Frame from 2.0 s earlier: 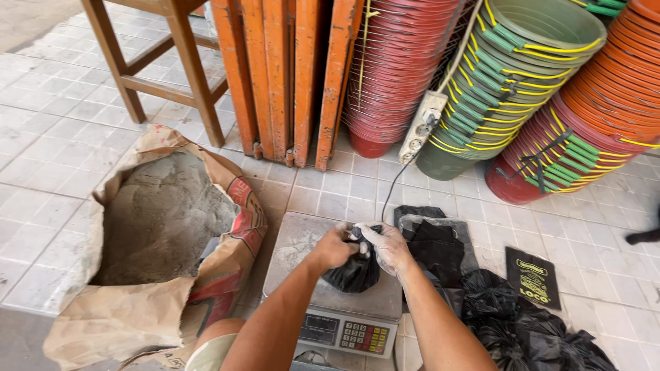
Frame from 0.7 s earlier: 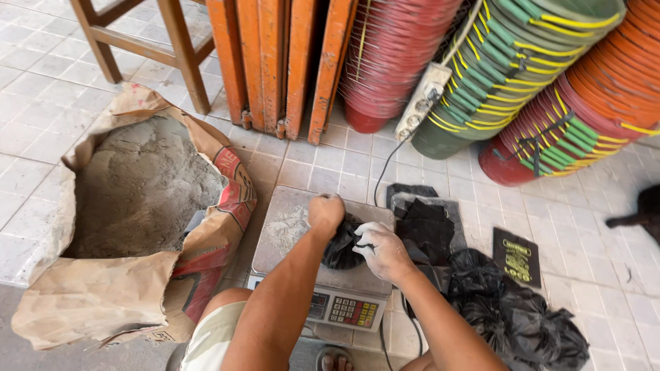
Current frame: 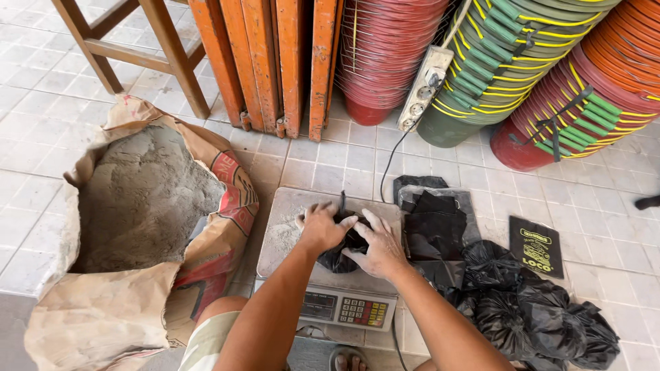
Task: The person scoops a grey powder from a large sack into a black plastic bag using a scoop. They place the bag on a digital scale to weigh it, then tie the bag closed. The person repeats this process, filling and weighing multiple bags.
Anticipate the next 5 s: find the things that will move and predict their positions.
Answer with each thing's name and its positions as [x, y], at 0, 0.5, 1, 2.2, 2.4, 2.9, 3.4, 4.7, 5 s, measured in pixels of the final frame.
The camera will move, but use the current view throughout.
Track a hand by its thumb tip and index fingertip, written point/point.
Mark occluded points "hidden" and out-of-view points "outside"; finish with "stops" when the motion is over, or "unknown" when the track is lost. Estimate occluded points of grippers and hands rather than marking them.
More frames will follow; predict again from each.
left hand: [358, 219]/[339, 211] [347, 217]/[346, 218] [345, 214]/[341, 215] [349, 228]/[351, 223] [344, 231]/[346, 211] [342, 230]/[346, 222] [342, 231]/[345, 222] [329, 195]/[321, 197] [335, 219]/[319, 218]
right hand: [343, 248]/[353, 222] [342, 251]/[347, 226] [355, 258]/[349, 250] [338, 231]/[336, 218] [345, 218]/[344, 215] [348, 229]/[346, 229] [351, 230]/[346, 224] [337, 252]/[340, 225] [339, 242]/[344, 233]

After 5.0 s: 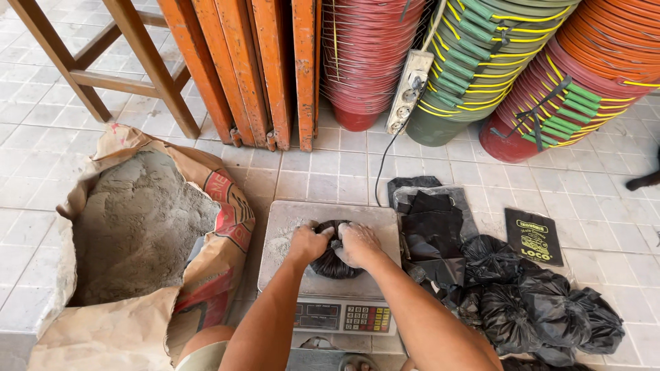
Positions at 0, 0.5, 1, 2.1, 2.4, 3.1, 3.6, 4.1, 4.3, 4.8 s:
filled black plastic bag: [333, 254] [348, 242] [469, 258] outside outside outside stops
thin black plastic bag: hidden hidden hidden hidden hidden hidden [443, 229] [430, 231] [429, 232] [438, 235]
left hand: [333, 227]/[318, 226] [345, 210]/[325, 218] [511, 230]/[461, 221] outside/[575, 366] [621, 364]/[574, 355] [482, 243]/[451, 240] [429, 217]/[416, 221] [417, 222]/[404, 222] [418, 224]/[407, 222] [430, 236]/[421, 230]
right hand: [339, 249]/[343, 240] [352, 225]/[352, 220] [495, 253]/[501, 247] outside [602, 363]/outside [483, 264]/[483, 257] [448, 237]/[454, 234] [432, 280]/[435, 251] [440, 269]/[435, 270] [464, 231]/[456, 239]

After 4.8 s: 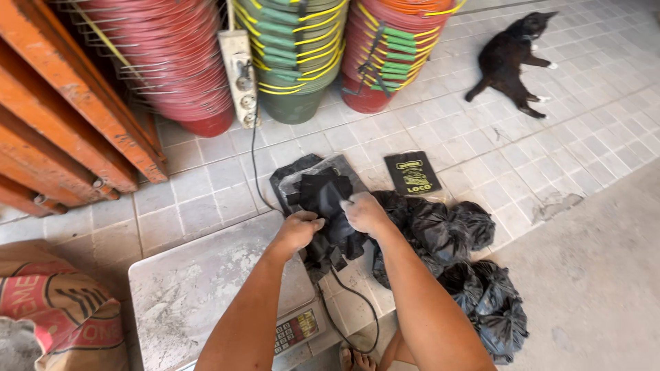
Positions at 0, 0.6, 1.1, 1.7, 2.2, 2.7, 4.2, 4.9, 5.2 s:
thin black plastic bag: [330, 214] [338, 229] [342, 224] [373, 206] [394, 199] [329, 176] outside outside outside
left hand: [322, 219]/[314, 215] [335, 207]/[328, 207] [357, 202]/[357, 199] [353, 245]/[356, 239] [356, 263]/[354, 253] [315, 185]/[304, 182] outside outside outside
right hand: [349, 201]/[348, 210] [346, 219]/[360, 218] [362, 208]/[368, 215] [405, 178]/[407, 177] [421, 174]/[420, 172] [370, 188]/[371, 190] outside outside outside

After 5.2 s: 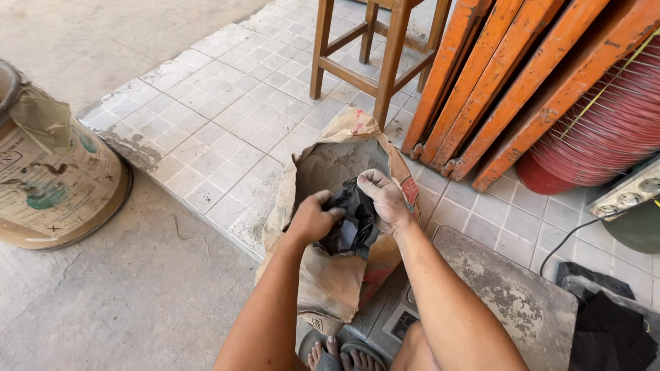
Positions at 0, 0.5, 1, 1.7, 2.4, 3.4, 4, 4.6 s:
thin black plastic bag: [350, 218] [348, 202] [336, 221] [333, 211] [335, 221] [328, 200] [320, 179] [319, 185]
left hand: [344, 210]/[341, 204] [330, 206]/[334, 201] [323, 208]/[325, 196] [311, 207]/[315, 198] [308, 213]/[306, 203] [305, 204]/[291, 187] [304, 188]/[289, 174] [305, 193]/[288, 180]
right hand: [357, 176]/[359, 182] [345, 209]/[349, 201] [346, 211]/[354, 212] [357, 226]/[355, 196] [359, 235]/[347, 207] [355, 225]/[359, 222] [302, 198]/[325, 170] [296, 233]/[304, 202]

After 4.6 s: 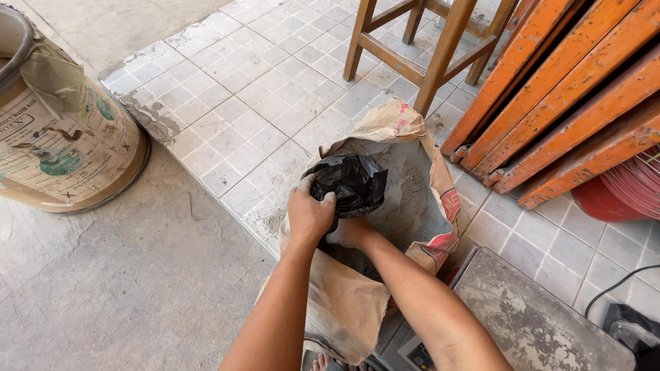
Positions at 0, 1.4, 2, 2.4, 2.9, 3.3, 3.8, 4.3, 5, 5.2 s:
thin black plastic bag: [349, 185] [361, 200] [355, 200] [358, 202] [358, 242] [359, 215] [347, 223] [337, 218] [332, 222] [331, 224]
grey cup scoop: hidden [361, 253] [366, 250] [393, 231] [362, 219] [365, 215] [354, 215] [337, 214] stops
left hand: [331, 193]/[314, 175] [337, 202]/[335, 182] [331, 204]/[319, 183] [338, 215]/[330, 189] [346, 232]/[340, 194] [352, 233]/[345, 194] [344, 236]/[336, 200] [333, 228]/[326, 197] stops
right hand: [316, 230]/[327, 196] [363, 262]/[362, 246] [371, 244]/[375, 250] [409, 223]/[407, 221] [375, 215]/[376, 218] [358, 227]/[378, 206] [356, 229]/[353, 208] [342, 229]/[336, 212] [338, 225]/[337, 204] [334, 225]/[335, 200]

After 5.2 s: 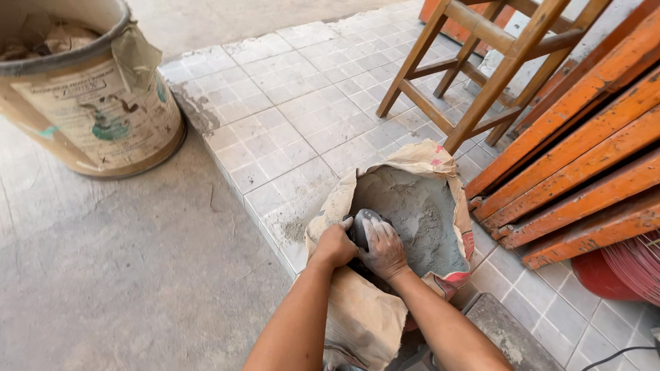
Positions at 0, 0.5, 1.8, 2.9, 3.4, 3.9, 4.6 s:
thin black plastic bag: [356, 239] [369, 241] [373, 239] [372, 239] [373, 237] [364, 254] [361, 241]
grey cup scoop: [365, 227] [393, 214] [406, 254] [391, 282] [405, 255] [377, 231] [375, 240]
right hand: [358, 241]/[365, 217] [386, 221]/[412, 202] [401, 264]/[405, 244] [397, 278]/[394, 275] [414, 244]/[411, 242] [389, 221]/[385, 230] [366, 255]/[383, 229]

